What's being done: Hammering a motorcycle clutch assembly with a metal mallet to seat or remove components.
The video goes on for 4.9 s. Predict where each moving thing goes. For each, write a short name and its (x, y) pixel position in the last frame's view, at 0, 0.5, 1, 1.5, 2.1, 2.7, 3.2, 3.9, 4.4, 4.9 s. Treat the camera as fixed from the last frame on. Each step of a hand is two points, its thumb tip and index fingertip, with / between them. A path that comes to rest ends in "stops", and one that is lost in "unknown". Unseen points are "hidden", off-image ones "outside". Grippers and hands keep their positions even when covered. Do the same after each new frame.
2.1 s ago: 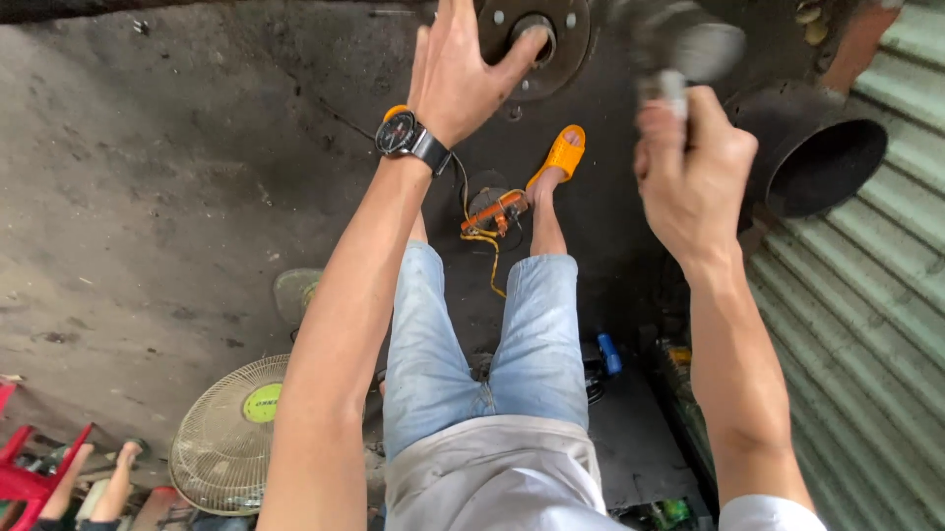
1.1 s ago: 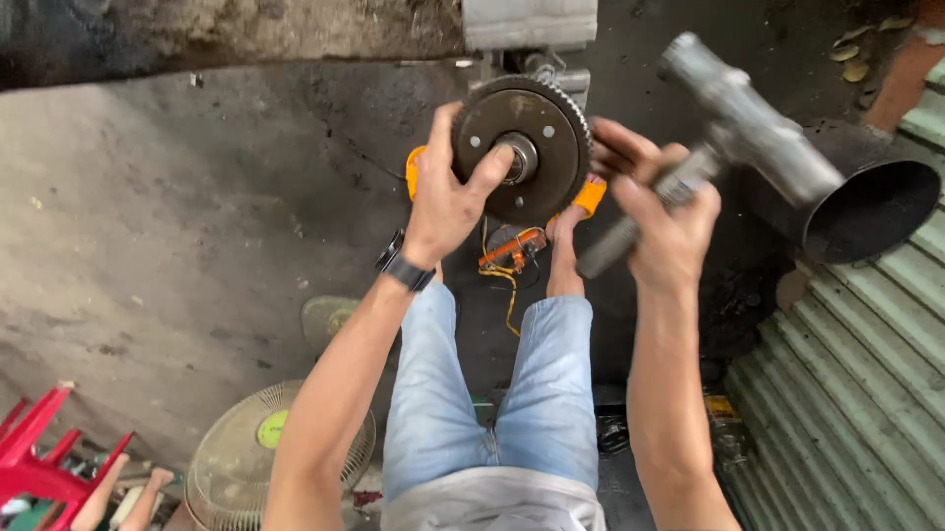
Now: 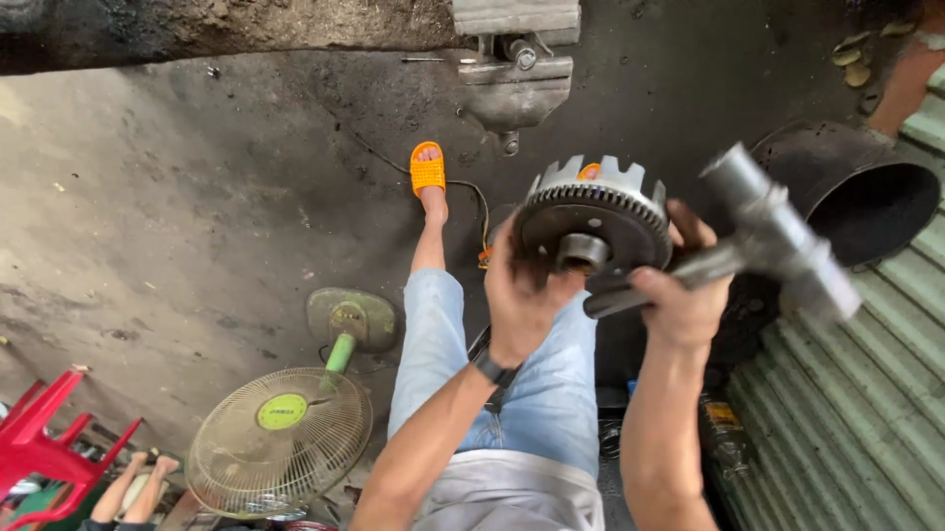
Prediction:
round metal clutch basket with gear: (589, 229) (537, 248) (496, 140) (497, 80) (498, 78) (494, 78) (489, 81) (494, 81) (487, 78) (491, 70)
T-shaped metal mallet: (759, 242) (642, 184) (618, 123) (621, 35) (689, 79) (571, 105) (573, 104) (680, 200) (576, 99) (630, 59)
left hand: (568, 279)/(528, 203) (538, 268)/(524, 202) (500, 158)/(466, 120) (495, 88)/(448, 45) (491, 90)/(449, 43) (488, 86)/(450, 24) (489, 82)/(453, 15) (490, 84)/(453, 18) (486, 82)/(447, 15) (483, 80)/(447, 17)
right hand: (634, 276)/(684, 205) (585, 253)/(588, 193) (533, 154)/(558, 126) (543, 62)/(552, 61) (600, 112)/(603, 117) (569, 153)/(579, 171) (573, 143)/(587, 148) (622, 223)/(615, 182) (615, 161)/(627, 193) (616, 127)/(613, 151)

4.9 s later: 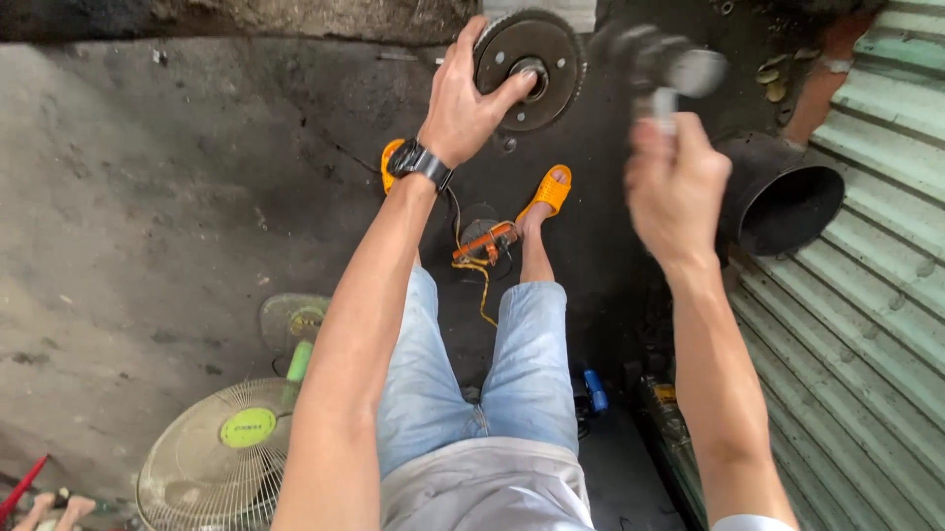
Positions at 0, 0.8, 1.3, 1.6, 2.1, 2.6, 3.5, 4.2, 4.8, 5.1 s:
T-shaped metal mallet: (664, 69) (616, 101) (605, 114) (665, 180) (579, 104) (617, 87) (650, 79) (762, 191) (645, 102) (705, 177)
right hand: (648, 129)/(643, 151) (621, 146)/(623, 145) (622, 162)/(632, 165) (644, 179)/(642, 191) (605, 153)/(613, 145) (616, 135)/(618, 147) (635, 127)/(628, 147) (679, 218)/(659, 187) (640, 146)/(625, 165) (651, 195)/(647, 181)

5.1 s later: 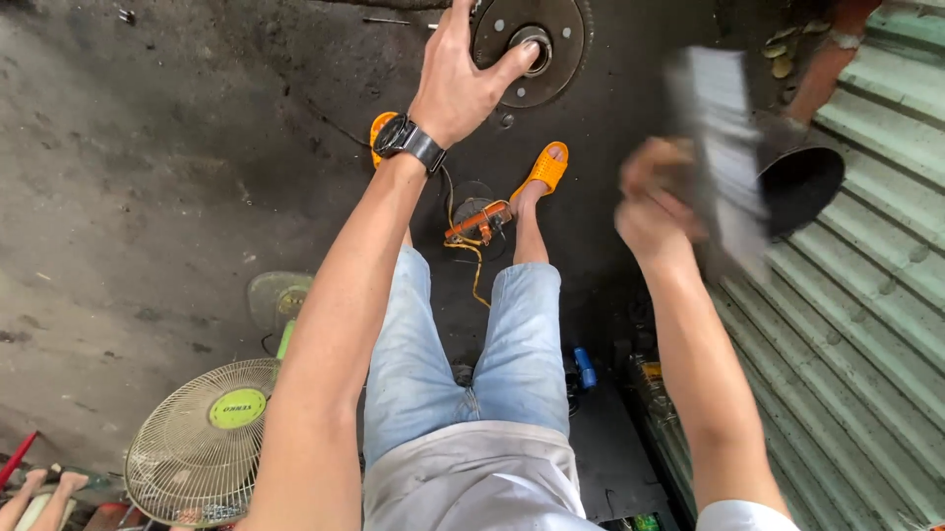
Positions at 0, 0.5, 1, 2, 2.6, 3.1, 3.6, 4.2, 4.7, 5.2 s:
T-shaped metal mallet: (721, 159) (594, 79) (586, 71) (741, 97) (644, 84) (613, 66) (653, 69) (604, 73) (600, 73) (696, 68)
right hand: (662, 178)/(657, 162) (625, 157)/(622, 151) (601, 116)/(618, 139) (699, 148)/(672, 155) (637, 143)/(637, 138) (623, 119)/(621, 120) (638, 123)/(640, 155) (617, 153)/(630, 147) (615, 117)/(621, 132) (667, 115)/(654, 148)

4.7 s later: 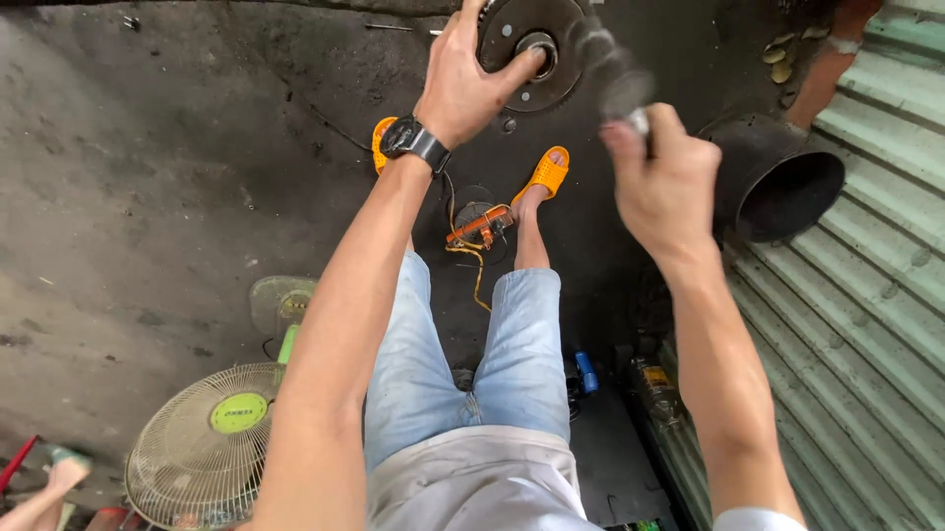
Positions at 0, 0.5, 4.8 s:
T-shaped metal mallet: (611, 74) (711, 69) (618, 64)
right hand: (626, 119)/(631, 134) (680, 117)/(665, 150) (625, 115)/(631, 133)

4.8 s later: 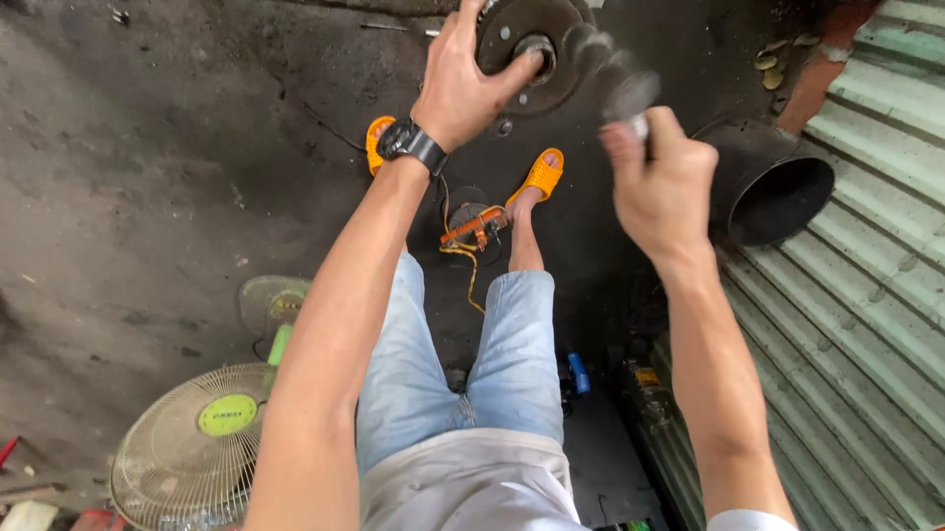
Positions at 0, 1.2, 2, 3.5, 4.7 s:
T-shaped metal mallet: (613, 75) (672, 135) (657, 114) (636, 104) (615, 76)
right hand: (620, 126)/(625, 143) (670, 166)/(653, 159) (648, 162)/(633, 199) (648, 158)/(645, 143) (615, 122)/(612, 140)

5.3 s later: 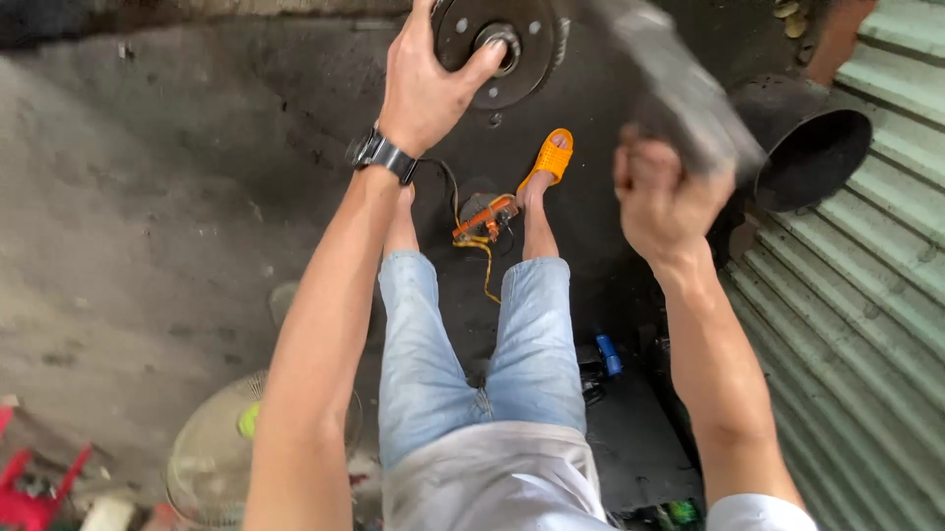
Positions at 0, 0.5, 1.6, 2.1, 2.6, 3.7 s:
T-shaped metal mallet: (675, 91) (717, 105) (561, 80) (646, 51) (632, 111) (689, 42)
right hand: (648, 136)/(621, 160) (654, 167)/(634, 154) (589, 126)/(610, 146) (629, 110)/(620, 136) (625, 168)/(610, 176) (592, 101)/(604, 60)

